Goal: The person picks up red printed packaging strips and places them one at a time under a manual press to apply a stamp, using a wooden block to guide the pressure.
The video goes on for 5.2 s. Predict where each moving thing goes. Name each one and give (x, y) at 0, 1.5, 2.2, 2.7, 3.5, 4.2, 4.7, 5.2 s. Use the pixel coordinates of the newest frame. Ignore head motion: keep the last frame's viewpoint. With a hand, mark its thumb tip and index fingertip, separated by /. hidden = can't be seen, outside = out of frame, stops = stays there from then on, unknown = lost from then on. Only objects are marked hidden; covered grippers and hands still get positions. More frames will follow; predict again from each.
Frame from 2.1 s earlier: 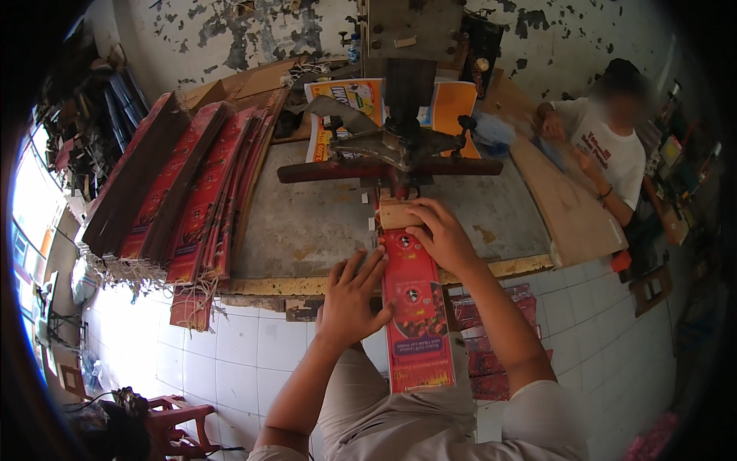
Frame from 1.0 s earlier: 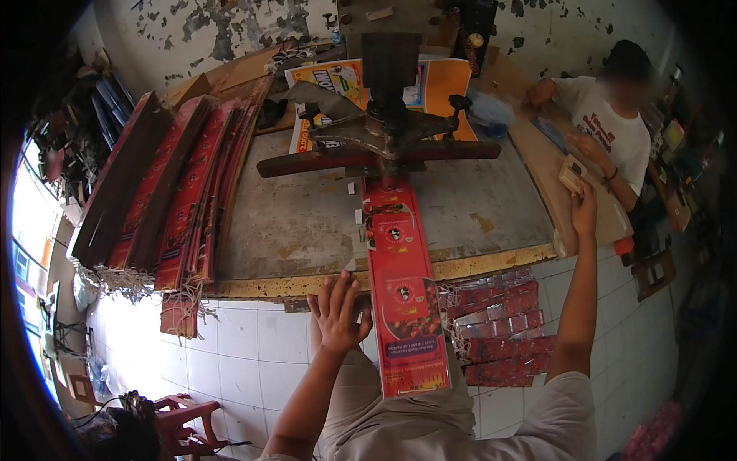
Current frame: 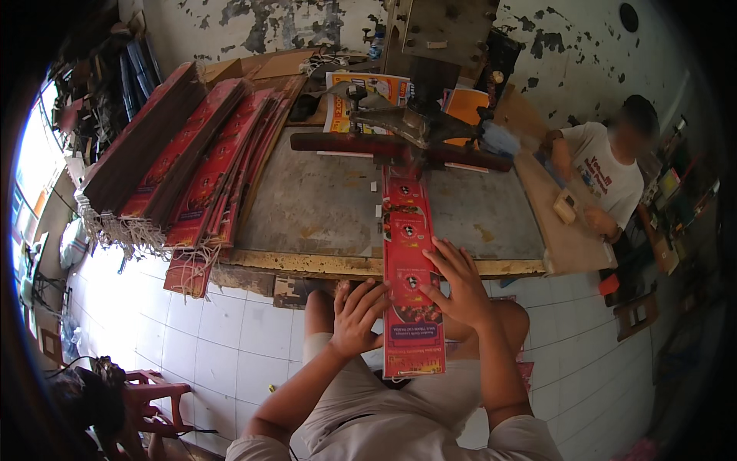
wooden block: (565, 207) (565, 207) (565, 207) (563, 203) (408, 219) (404, 201) (408, 205) (552, 205)
red printed packaging strip: (411, 272) (409, 249) (410, 246) (407, 243) (409, 258) (412, 247) stops
left hand: (397, 323)/(388, 295) (376, 277)/(390, 248) (376, 279)/(389, 248) (376, 282)/(392, 247) (381, 283)/(389, 247) (379, 286)/(393, 251) (381, 287)/(389, 250) (382, 304)/(371, 268)
right hand: (421, 287)/(428, 251) (415, 242)/(427, 208) (434, 235)/(443, 208) (562, 215)/(563, 200) (424, 252)/(410, 234) (412, 223)/(410, 205) (414, 232)/(418, 214) (550, 217)/(555, 208)

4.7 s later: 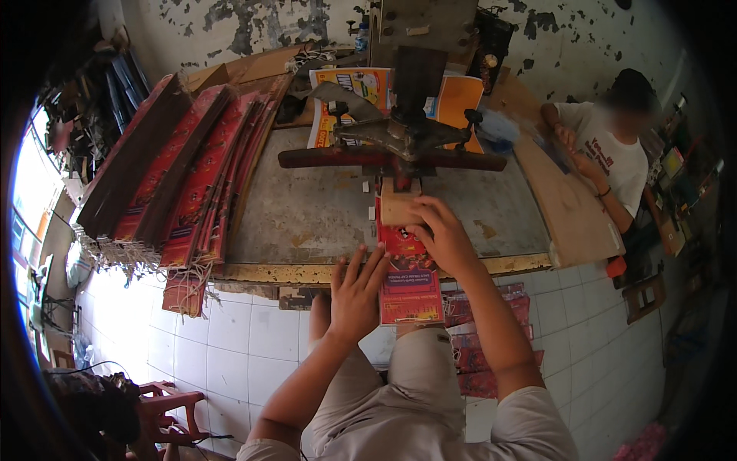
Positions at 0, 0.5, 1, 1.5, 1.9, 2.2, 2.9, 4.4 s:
wooden block: (400, 209) (555, 194) (565, 191) stops
red printed packaging strip: (408, 251) (406, 249) (406, 249) (406, 249) (406, 249) (406, 245) (405, 226) (400, 204)
left hand: (379, 291)/(384, 254) (382, 307)/(368, 272) (377, 303)/(368, 275) (376, 303)/(367, 276) (347, 303)/(351, 277) (342, 219)/(345, 204) (367, 148)/(368, 139) (387, 265)/(382, 232)
right hand: (410, 233)/(413, 213) (553, 205)/(558, 195) (565, 207)/(572, 192) (516, 257)/(514, 242) (468, 292)/(473, 265) (406, 337)/(413, 297) (408, 333)/(410, 296) (404, 265)/(405, 235)

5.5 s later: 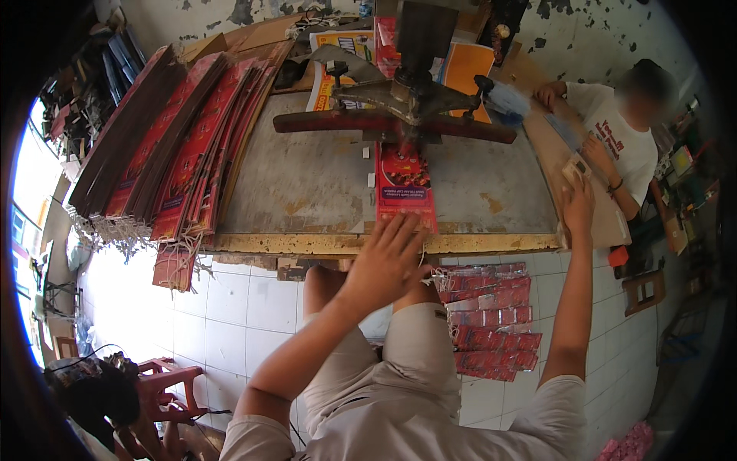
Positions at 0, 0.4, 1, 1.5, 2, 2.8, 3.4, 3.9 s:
wooden block: (573, 171) (570, 172) (406, 187) (398, 172) (399, 172) (575, 179) stops
red printed packaging strip: (403, 175) (403, 175) (398, 147) (395, 199) (399, 200) (401, 181) (401, 181) (401, 174)
left hand: (423, 266)/(423, 225) (436, 264)/(429, 224) (430, 266)/(421, 226) (435, 266)/(427, 224) (434, 270)/(427, 228) (364, 273)/(351, 250) (364, 278)/(349, 258) (366, 271)/(359, 249)
right hand: (564, 186)/(572, 170) (569, 184)/(574, 173) (419, 221)/(410, 199) (411, 193)/(404, 172) (410, 191)/(414, 170) (575, 191)/(581, 184) (477, 226)/(485, 202) (401, 240)/(403, 205)

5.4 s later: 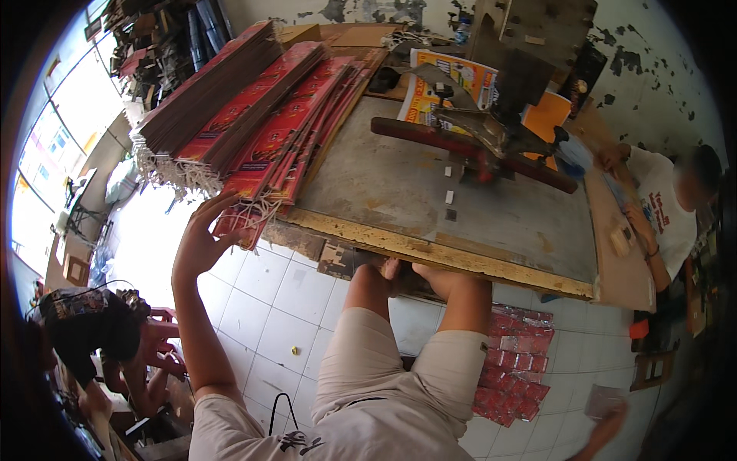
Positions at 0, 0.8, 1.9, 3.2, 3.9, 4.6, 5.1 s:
wooden block: (621, 240) (621, 240) (621, 240) (621, 240) (625, 237) (532, 256) (479, 194)
red printed packaging strip: (276, 138) (326, 205) (464, 287) stops
left hand: (241, 234)/(233, 197) (337, 353)/(354, 342) (452, 267)/(461, 232) (447, 268)/(461, 233) (450, 268)/(459, 231) stops
right hand: (605, 406)/(609, 397) (381, 281)/(344, 268) (462, 362)/(486, 319) unknown

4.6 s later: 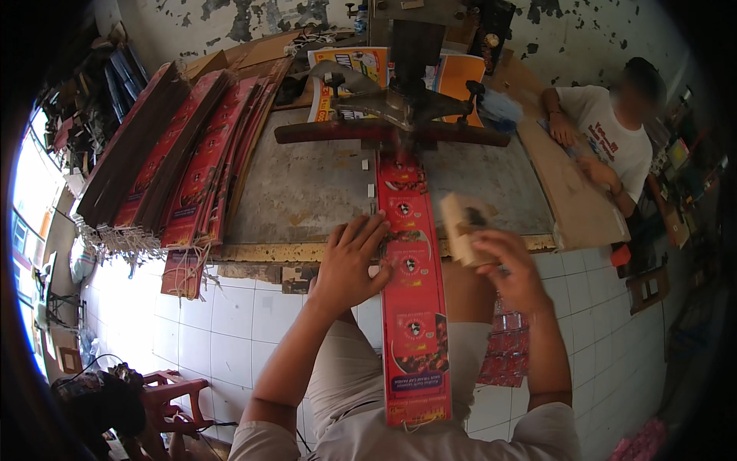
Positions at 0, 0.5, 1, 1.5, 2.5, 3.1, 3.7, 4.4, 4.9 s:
wooden block: (466, 228) (396, 180) (397, 179) (423, 221) (576, 183) stops
red printed packaging strip: (412, 282) (414, 280) (413, 281) (410, 282) (410, 282) (410, 282) (414, 277) (413, 237) (410, 255)
left hand: (389, 262)/(385, 225) (388, 261)/(385, 225) (387, 265)/(384, 227) (375, 276)/(371, 241) (367, 292)/(357, 265) (367, 304)/(357, 273) (395, 324)/(407, 325) (386, 267)/(382, 230) (382, 276)/(380, 236)
right hand: (481, 267)/(476, 242) (402, 199)/(397, 177) (403, 200)/(404, 180) (433, 261)/(437, 238) (576, 192)/(582, 181) (495, 252)/(501, 231) (417, 278)/(420, 239) (405, 210)/(408, 177) (418, 250)/(422, 211)

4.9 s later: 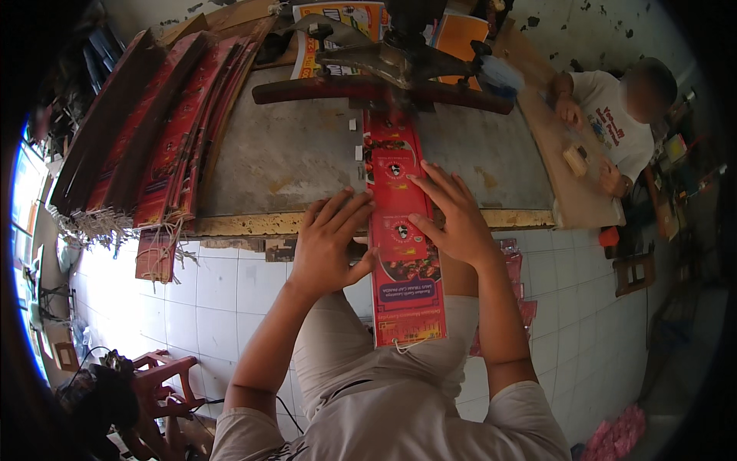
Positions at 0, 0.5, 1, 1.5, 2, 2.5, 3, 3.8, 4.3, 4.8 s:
wooden block: (576, 159) (576, 159) (576, 159) (576, 159) (572, 158) (443, 194) (389, 145) (388, 139) (429, 196) (577, 155)
left hand: (371, 249)/(369, 204) (375, 253)/(370, 209) (375, 254)/(370, 209) (377, 248)/(372, 205) (377, 236)/(373, 190) (377, 235)/(371, 189) (382, 235)/(376, 190) (377, 241)/(375, 193) (362, 255)/(355, 215) (362, 254)/(352, 221)
right hand: (411, 220)/(416, 178) (411, 224)/(417, 181) (411, 226)/(417, 182) (545, 167)/(556, 153) (571, 169)/(576, 156) (454, 234)/(448, 208) (403, 165)/(395, 143) (401, 163)/(403, 141) (450, 235)/(448, 212) (574, 166)/(580, 156)

